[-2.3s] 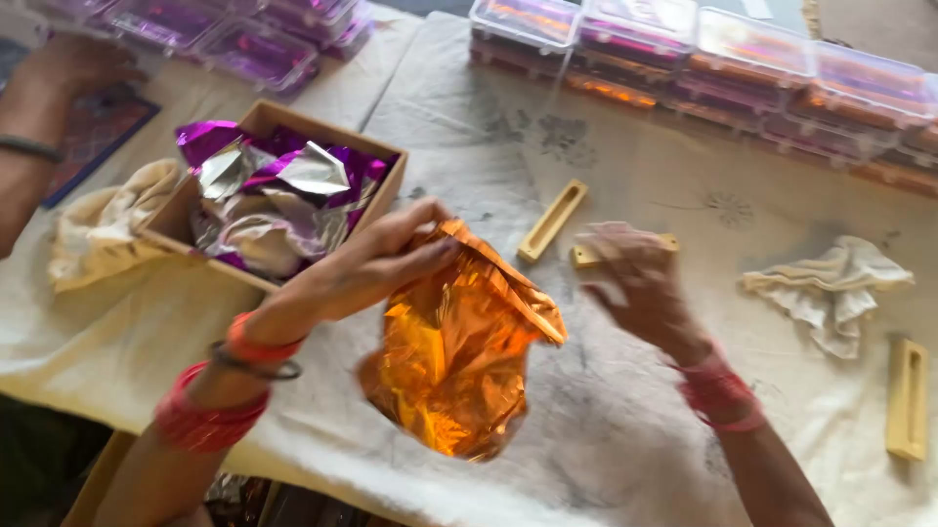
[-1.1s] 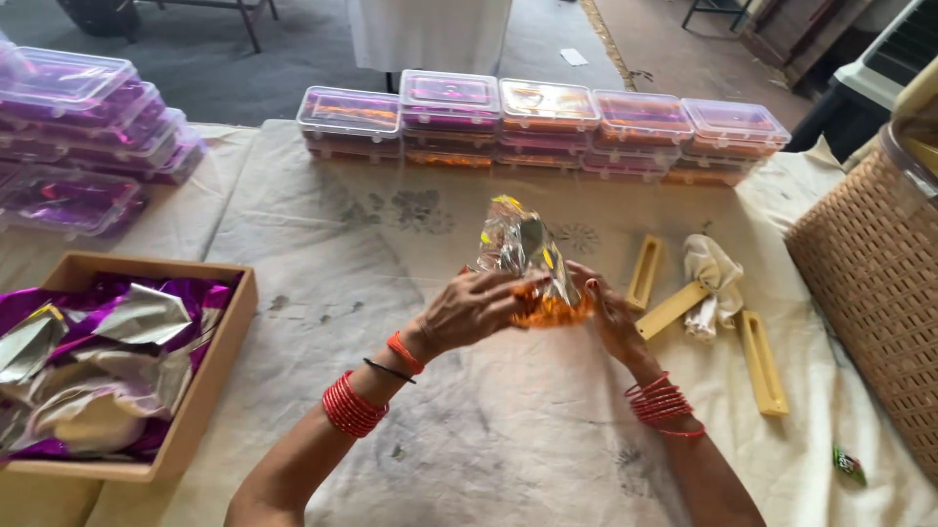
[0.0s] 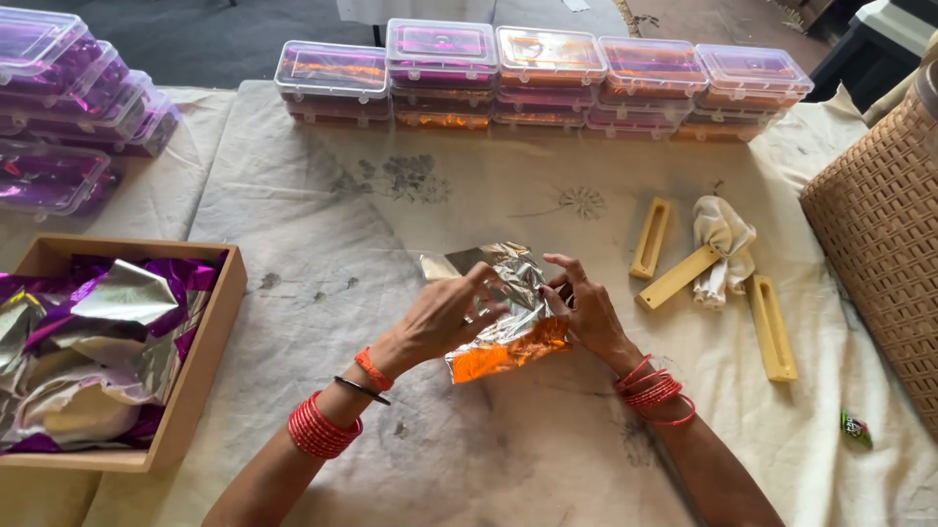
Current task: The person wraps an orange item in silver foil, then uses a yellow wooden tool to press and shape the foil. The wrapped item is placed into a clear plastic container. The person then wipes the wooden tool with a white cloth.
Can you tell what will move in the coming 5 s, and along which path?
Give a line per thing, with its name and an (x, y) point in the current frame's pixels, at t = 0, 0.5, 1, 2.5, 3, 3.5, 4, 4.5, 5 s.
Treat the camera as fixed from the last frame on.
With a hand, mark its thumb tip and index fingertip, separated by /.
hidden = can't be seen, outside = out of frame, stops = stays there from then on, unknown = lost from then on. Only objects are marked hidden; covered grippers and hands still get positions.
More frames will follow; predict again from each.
orange and silver foil sheet: (501, 312) (505, 331) (486, 323) (500, 310) (497, 312) (499, 335) (499, 338) (509, 342) (515, 349)
yellow slotted wooden block: (651, 237) (651, 237) (651, 237) (651, 237) (651, 237) (651, 237) (651, 237) (651, 237) (635, 215)
left hand: (508, 313)/(493, 288) (509, 318)/(507, 314) (513, 289)/(529, 262) (512, 268)/(513, 250) (523, 279)/(527, 268) (527, 277)/(531, 249) (533, 292)/(531, 250) (535, 293)/(533, 251) (540, 305)/(525, 265)
right hand: (544, 290)/(548, 255) (548, 296)/(540, 283) (509, 341)/(502, 320) (524, 328)/(499, 317) (466, 360)/(441, 344) (502, 495)/(454, 440) (544, 460)/(524, 385) (644, 310)/(628, 287) (641, 236)/(665, 201)

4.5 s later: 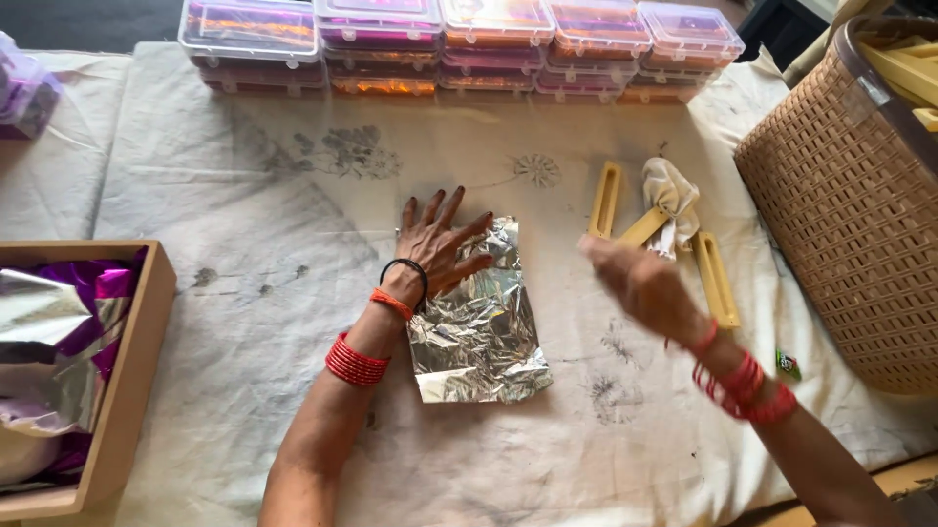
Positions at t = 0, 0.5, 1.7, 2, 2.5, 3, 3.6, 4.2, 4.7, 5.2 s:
yellow slotted wooden block: (604, 203) (590, 177) (445, 265) (451, 258) (466, 254) (466, 254) (466, 254) (466, 254) (462, 265) (459, 274)
yellow slotted wooden block: (639, 233) (639, 233) (639, 233) (639, 233) (621, 228) (605, 224) (516, 308) (471, 269) (455, 258) (471, 252)
white cloth rag: (670, 202) (670, 202) (670, 202) (670, 202) (670, 202) (657, 195) (597, 211) (643, 212) (653, 203) (653, 203)
left hand: (495, 262)/(490, 218) (500, 274)/(483, 234) (405, 282)/(392, 229) (410, 284)/(404, 233) (414, 280)/(405, 225) (410, 251)/(402, 207) (472, 303)/(487, 266) (435, 254)/(433, 266) (410, 243)/(417, 258) (419, 278)/(413, 234)
right hand: (601, 272)/(586, 250) (596, 198)/(618, 162) (490, 276)/(472, 248) (493, 276)/(479, 245) (591, 206)/(611, 177) (600, 223)/(623, 171) (519, 278)/(496, 240) (640, 225)/(661, 186) (492, 279)/(482, 237) (503, 282)/(493, 228)

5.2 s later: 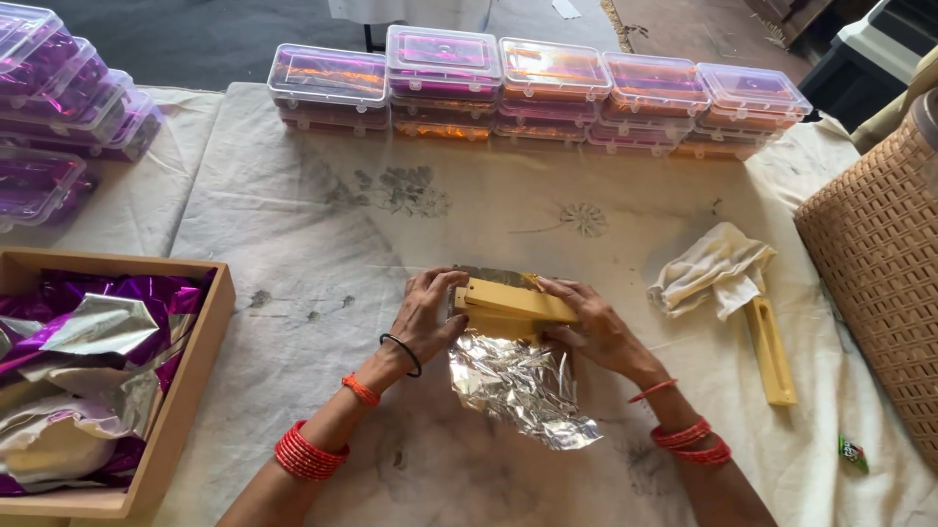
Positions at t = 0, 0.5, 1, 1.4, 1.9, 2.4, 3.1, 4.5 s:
left hand: (464, 321)/(462, 277) (461, 318)/(457, 285) (464, 321)/(457, 286) (470, 325)/(460, 291) (472, 283)/(451, 264) (462, 276)/(455, 273) (461, 272)/(454, 269) (458, 281)/(462, 276)
right hand: (548, 332)/(541, 278) (563, 330)/(554, 286) (563, 325)/(554, 283) (562, 328)/(558, 285) (562, 332)/(558, 290) (562, 329)/(559, 290) (561, 339)/(555, 299) (537, 312)/(530, 284)

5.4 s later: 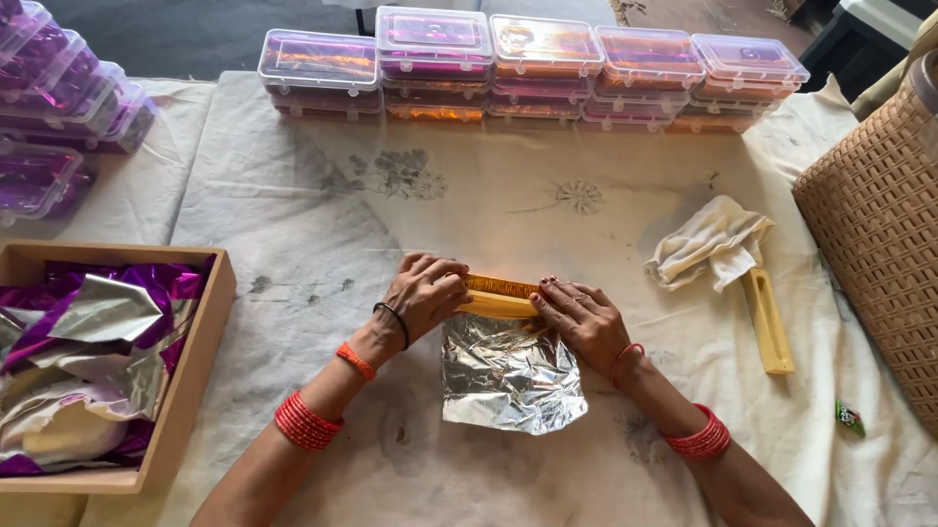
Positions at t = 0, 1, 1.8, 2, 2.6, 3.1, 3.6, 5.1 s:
left hand: (468, 302)/(461, 293) (508, 299)/(500, 278) (487, 306)/(496, 284) (517, 277)/(514, 259) (508, 288)/(502, 276) (509, 287)/(511, 264) (509, 290)/(505, 279) (497, 330)/(499, 301)
right hand: (550, 318)/(535, 294) (552, 315)/(536, 288) (550, 310)/(534, 287) (547, 315)/(536, 288) (547, 309)/(532, 287) (544, 317)/(527, 289) (547, 314)/(531, 293) (506, 442)/(472, 395)

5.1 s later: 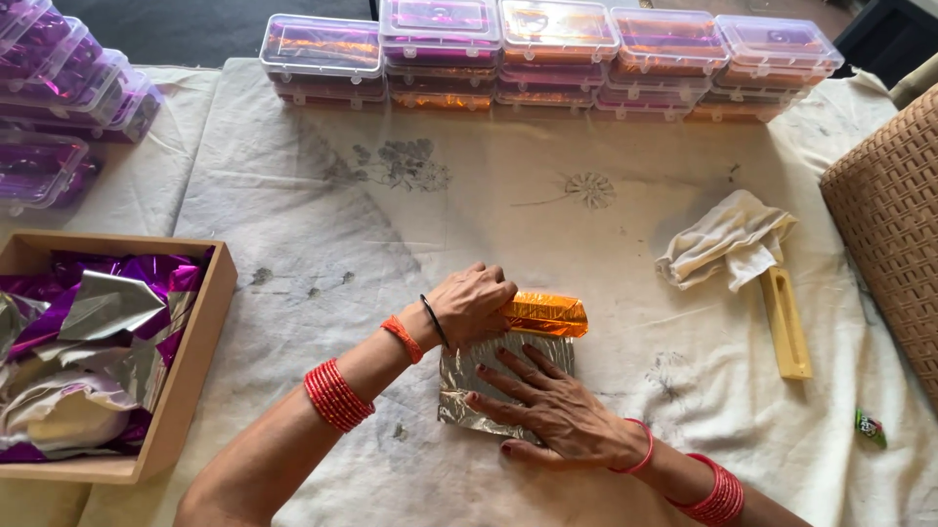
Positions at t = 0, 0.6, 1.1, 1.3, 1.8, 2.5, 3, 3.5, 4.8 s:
left hand: (498, 328)/(501, 299) (500, 325)/(506, 296) (500, 330)/(500, 302) (500, 323)/(506, 302) (477, 335)/(484, 298) (477, 337)/(482, 307) (482, 354)/(491, 295) (480, 357)/(486, 312) (468, 378)/(483, 341)
right hand: (502, 445)/(469, 396) (514, 416)/(491, 385) (542, 340)/(529, 300) (541, 342)/(530, 304) (540, 344)/(530, 309) (549, 365)/(555, 280) (544, 342)/(527, 310) (543, 354)/(531, 329) (537, 374)/(533, 321)

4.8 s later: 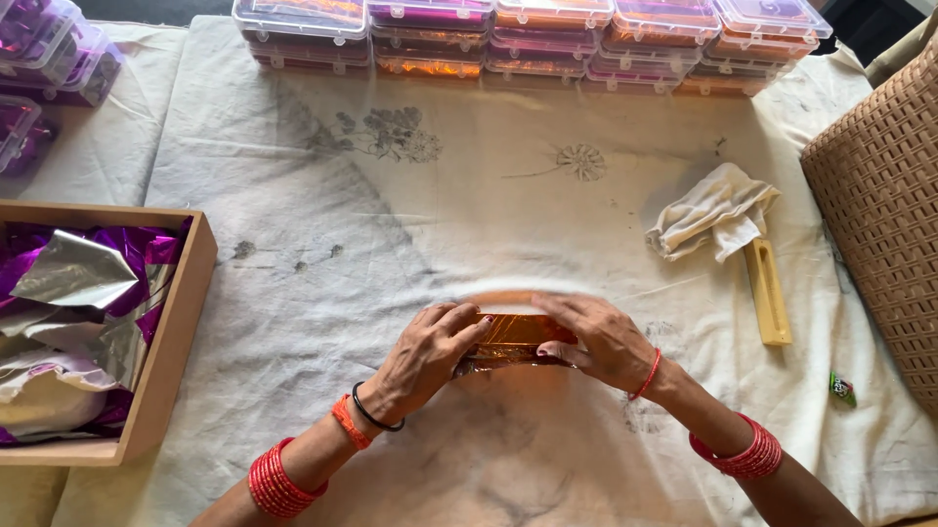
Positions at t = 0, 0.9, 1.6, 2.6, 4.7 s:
orange and silver foil sheet: (513, 338) (502, 326) (507, 347) (495, 358) (500, 360)
left hand: (471, 356)/(487, 319) (471, 325)/(486, 284) (467, 355)/(471, 321) (473, 383)/(463, 338) (442, 379)/(458, 338)
right hand: (542, 351)/(537, 297) (538, 341)/(536, 308) (550, 342)/(544, 323) (521, 384)/(511, 345) unknown

